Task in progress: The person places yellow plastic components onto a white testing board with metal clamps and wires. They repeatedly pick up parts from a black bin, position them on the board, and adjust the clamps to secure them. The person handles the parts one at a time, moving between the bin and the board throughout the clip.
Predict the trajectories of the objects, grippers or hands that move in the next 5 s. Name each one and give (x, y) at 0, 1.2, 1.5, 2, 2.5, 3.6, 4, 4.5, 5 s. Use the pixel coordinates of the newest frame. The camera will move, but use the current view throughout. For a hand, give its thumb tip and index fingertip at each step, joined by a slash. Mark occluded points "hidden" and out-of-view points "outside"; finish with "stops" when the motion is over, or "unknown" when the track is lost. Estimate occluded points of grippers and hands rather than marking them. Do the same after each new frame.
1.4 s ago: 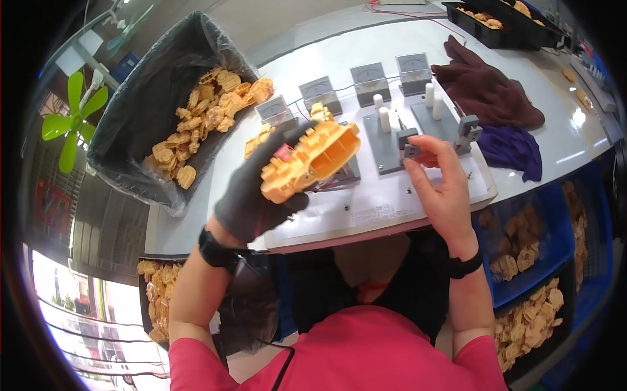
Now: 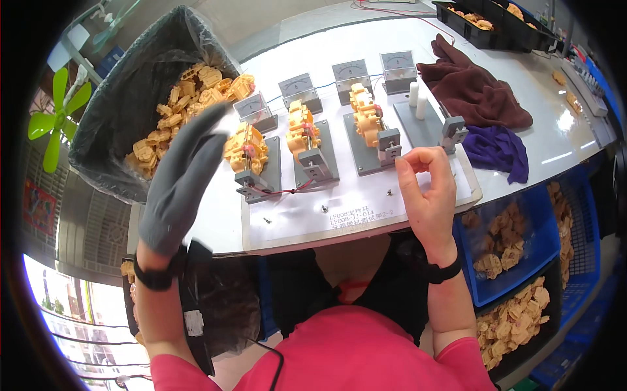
left hand: (214, 144)/(219, 111) (257, 225)/(250, 196) stops
right hand: (399, 165)/(407, 157) (403, 195)/(405, 189) stops

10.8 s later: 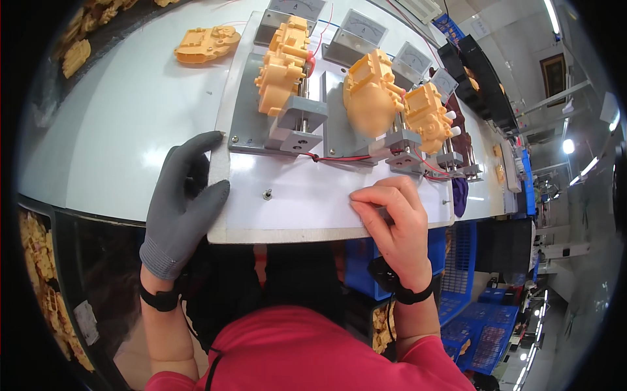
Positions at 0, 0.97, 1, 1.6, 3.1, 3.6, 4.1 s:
left hand: (222, 193)/(217, 139) (227, 195)/(220, 142) (227, 195)/(220, 142) (197, 186)/(191, 139) (173, 152)/(184, 120) (192, 173)/(192, 126) (222, 193)/(216, 140)
right hand: (359, 205)/(361, 196) (363, 205)/(366, 196) (364, 205)/(366, 196) (349, 202)/(354, 192) (337, 194)/(347, 195) (292, 224)/(306, 209) (274, 206)/(275, 189)

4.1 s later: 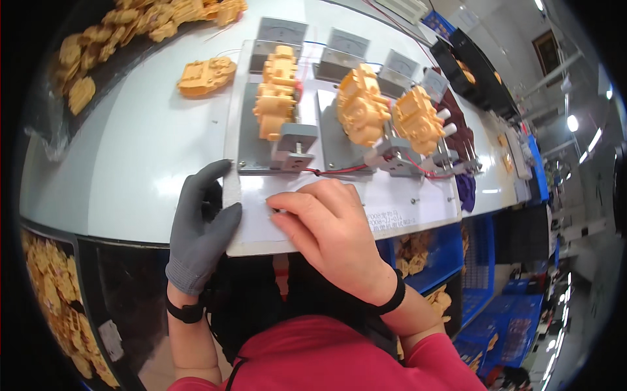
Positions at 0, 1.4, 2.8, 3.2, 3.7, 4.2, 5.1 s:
yellow plastic gearbox: (277, 93) (277, 93) (277, 93) (277, 93) (277, 93) (277, 93) (263, 79)
left hand: (236, 212)/(226, 165) (246, 214)/(232, 166) (227, 214)/(216, 164) (230, 214)/(217, 164) (228, 214)/(215, 164) (222, 212)/(214, 163) (299, 84)/(275, 78)
right hand: (283, 220)/(282, 205) (291, 209)/(289, 203) (277, 217)/(280, 208) (278, 217)/(281, 208) (278, 220)/(282, 212) (276, 218)/(285, 208) (268, 197)/(277, 150)

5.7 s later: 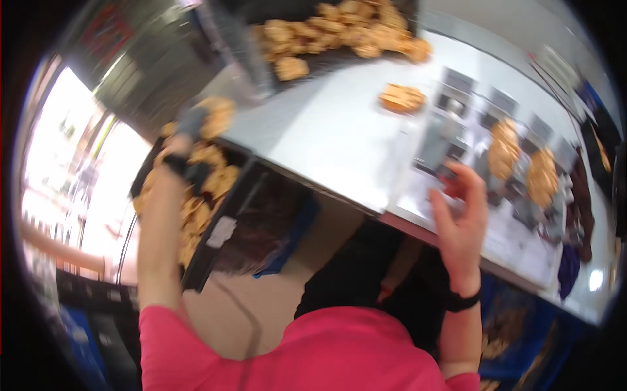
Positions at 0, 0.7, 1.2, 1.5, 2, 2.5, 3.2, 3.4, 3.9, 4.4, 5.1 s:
yellow plastic gearbox: (503, 150) (503, 150) (503, 150) (503, 150) (503, 150) (503, 150) (503, 150) (503, 150) (503, 150) (517, 113) outside
left hand: (205, 112)/(203, 104) (402, 155)/(408, 129) (391, 158)/(400, 137) (392, 157)/(401, 139) (397, 156)/(406, 138) (398, 156)/(407, 137) (397, 158)/(406, 137) (398, 159)/(407, 138) (498, 141)/(512, 129) (531, 114)/(523, 89) (404, 140)/(409, 99)
right hand: (433, 194)/(449, 167) (478, 227)/(484, 224) (474, 228)/(482, 225) (475, 228)/(483, 222) (474, 229)/(483, 223) (474, 229)/(482, 225) (473, 230)/(481, 226) (474, 230)/(487, 224) (497, 198)/(510, 182) (492, 199)/(506, 183) outside

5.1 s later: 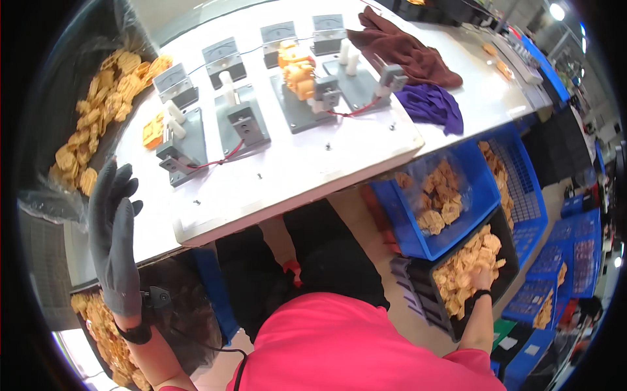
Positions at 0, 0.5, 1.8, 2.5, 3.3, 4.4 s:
left hand: (121, 202)/(112, 162) (172, 211)/(162, 184) (180, 221)/(172, 190) (180, 220)/(172, 190) (179, 218)/(171, 188) (263, 91)/(301, 37)
right hand: (473, 271)/(478, 267) (369, 151)/(368, 135) (345, 154)/(340, 143) (342, 152)/(339, 144) (342, 155)/(343, 137) (326, 119)/(331, 93)

